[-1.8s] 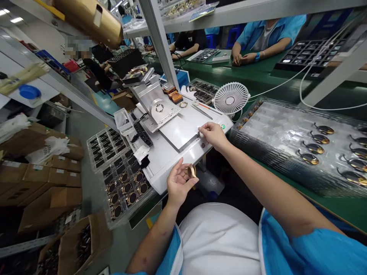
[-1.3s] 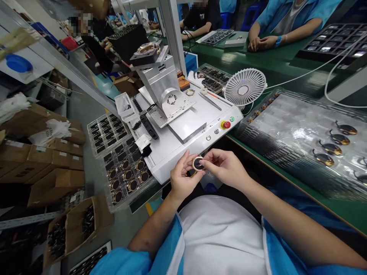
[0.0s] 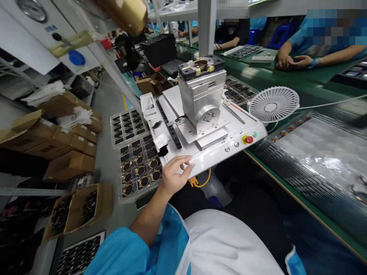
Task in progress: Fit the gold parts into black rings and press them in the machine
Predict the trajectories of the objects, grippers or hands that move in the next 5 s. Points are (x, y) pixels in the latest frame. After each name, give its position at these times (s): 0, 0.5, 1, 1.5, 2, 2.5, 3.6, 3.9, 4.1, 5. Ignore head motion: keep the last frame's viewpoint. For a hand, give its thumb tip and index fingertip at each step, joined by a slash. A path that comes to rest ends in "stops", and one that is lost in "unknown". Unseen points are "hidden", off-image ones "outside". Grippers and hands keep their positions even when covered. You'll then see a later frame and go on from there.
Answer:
gold watch case ring: (200, 63) (200, 63) (200, 63) (195, 61) (230, 23) (268, 148) (239, 189) (246, 191) (233, 188) (254, 209)
gold watch case ring: (139, 160) (138, 165) (148, 152) (143, 148) (197, 63) (197, 64) (184, 54) stops
black disc with flex cable: outside outside outside outside outside outside outside outside outside (263, 179)
left hand: (190, 165)/(191, 159) (142, 167)/(142, 159) (148, 155)/(148, 156) (141, 159)/(141, 162) (196, 66)/(195, 72) (210, 87)/(204, 68) (234, 193)/(231, 178) (241, 196)/(237, 179) (234, 193)/(229, 179) (248, 226)/(248, 183)

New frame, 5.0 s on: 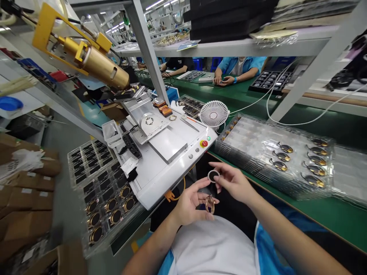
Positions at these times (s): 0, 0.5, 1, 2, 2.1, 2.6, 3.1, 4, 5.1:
gold watch case ring: (210, 204) (198, 206) (185, 196) (195, 201) (194, 202) (192, 200) (184, 196) (186, 196) (178, 189)
black disc with flex cable: (214, 176) (198, 183) (185, 180) (189, 177) (188, 177) (190, 181) (183, 195) (186, 195) (177, 190)
left hand: (213, 222)/(208, 182) (201, 221)/(198, 186) (188, 203)/(188, 180) (204, 214)/(192, 183) (204, 215)/(191, 184) (197, 211)/(188, 182) (189, 206)/(182, 185) (189, 207)/(180, 187) (183, 196)/(170, 177)
right hand: (215, 175)/(210, 164) (203, 181)/(195, 176) (191, 163)/(195, 166) (188, 177)/(190, 176) (188, 178)/(191, 177) (190, 182)/(195, 181) (182, 198)/(193, 191) (183, 197)/(192, 188) (184, 139)/(191, 142)

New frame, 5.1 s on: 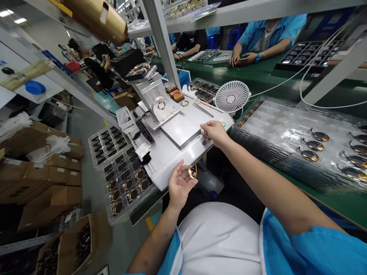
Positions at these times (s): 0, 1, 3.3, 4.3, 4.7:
gold watch case ring: (139, 71) (139, 71) (139, 71) (205, 69) (230, 123)
gold watch case ring: hidden hidden (131, 173) (150, 76) (156, 74)
left hand: (196, 180)/(183, 161) (197, 178)/(186, 161) (135, 175)/(134, 181) (153, 76)/(157, 84) (161, 79)/(163, 80)
right hand: (197, 124)/(204, 128) (195, 171)/(199, 175) (208, 97)/(209, 90) (205, 83)/(209, 73) (229, 127)/(231, 124)

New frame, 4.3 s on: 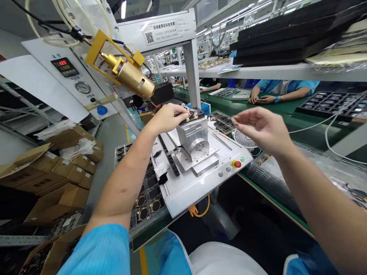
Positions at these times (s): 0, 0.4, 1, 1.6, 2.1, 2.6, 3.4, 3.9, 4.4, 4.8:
gold watch case ring: (235, 121) (252, 161) (252, 172) (246, 180) (237, 211) (229, 214) (229, 210) (222, 217) (209, 214) (219, 220)
gold watch case ring: (187, 115) (189, 114) (188, 116) (177, 107) stops
black disc with flex cable: (362, 195) (362, 195) (362, 195) (362, 195) (362, 195) (359, 188) (241, 197) (228, 197) (208, 194) (210, 190)
left hand: (189, 114)/(190, 119) (195, 117)/(195, 117) (198, 131)/(193, 116) (222, 213)/(223, 204) (237, 216)/(232, 202) (236, 220)/(228, 207) (234, 222)/(229, 203) (224, 229)/(224, 198) (209, 223)/(206, 196) (232, 240)/(213, 192)
right hand: (232, 127)/(236, 119) (251, 164)/(252, 161) (244, 173)/(245, 162) (237, 182)/(237, 168) (232, 226)/(233, 200) (339, 181)/outside (242, 200)/(233, 191) (229, 203)/(231, 208) (216, 155)/(220, 153) (210, 199)/(210, 186)

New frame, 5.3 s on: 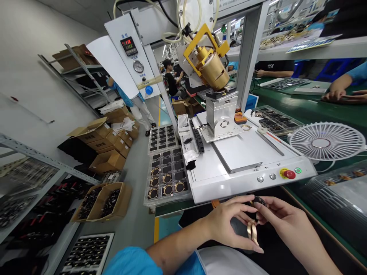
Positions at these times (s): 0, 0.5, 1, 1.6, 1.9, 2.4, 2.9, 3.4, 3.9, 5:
gold watch case ring: (252, 231) (251, 230) (243, 208) (242, 211) (243, 211) (242, 208) (235, 196) (238, 197) stops
black disc with flex cable: (259, 202) (262, 206) (250, 210) (248, 211) (249, 211) (248, 208) (240, 197) (242, 197) (241, 198) (243, 200)
left hand: (262, 271)/(258, 211) (257, 255)/(250, 204) (243, 222)/(239, 197) (241, 224)/(236, 199) (241, 223)/(236, 199) (243, 222)/(235, 198) (236, 202)/(231, 184) (243, 209)/(228, 179) (242, 209)/(229, 181) (245, 213)/(234, 186)
right hand: (254, 207)/(253, 203) (259, 203)/(258, 208) (245, 213)/(256, 216) (243, 213)/(255, 209) (241, 211)/(253, 207) (237, 206)/(250, 215) (260, 154)/(269, 161) (243, 195)/(248, 202) (242, 199)/(244, 205) (240, 199)/(245, 203)

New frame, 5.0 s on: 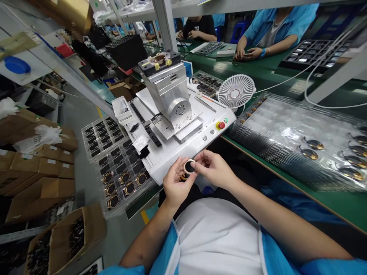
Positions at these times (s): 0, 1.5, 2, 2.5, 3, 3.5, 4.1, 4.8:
gold watch case ring: (159, 60) (159, 60) (159, 60) (155, 65) (181, 44) (232, 133) (220, 151) (211, 176)
gold watch case ring: hidden (106, 177) (118, 166) (100, 98) (151, 55) (152, 55) (157, 29) (157, 29)
left hand: (197, 174)/(183, 157) (113, 179)/(113, 176) (125, 170)/(126, 176) (124, 113)/(112, 97) (157, 60)/(154, 70) (167, 75)/(158, 60) (206, 173)/(205, 166) (216, 180)/(211, 169)

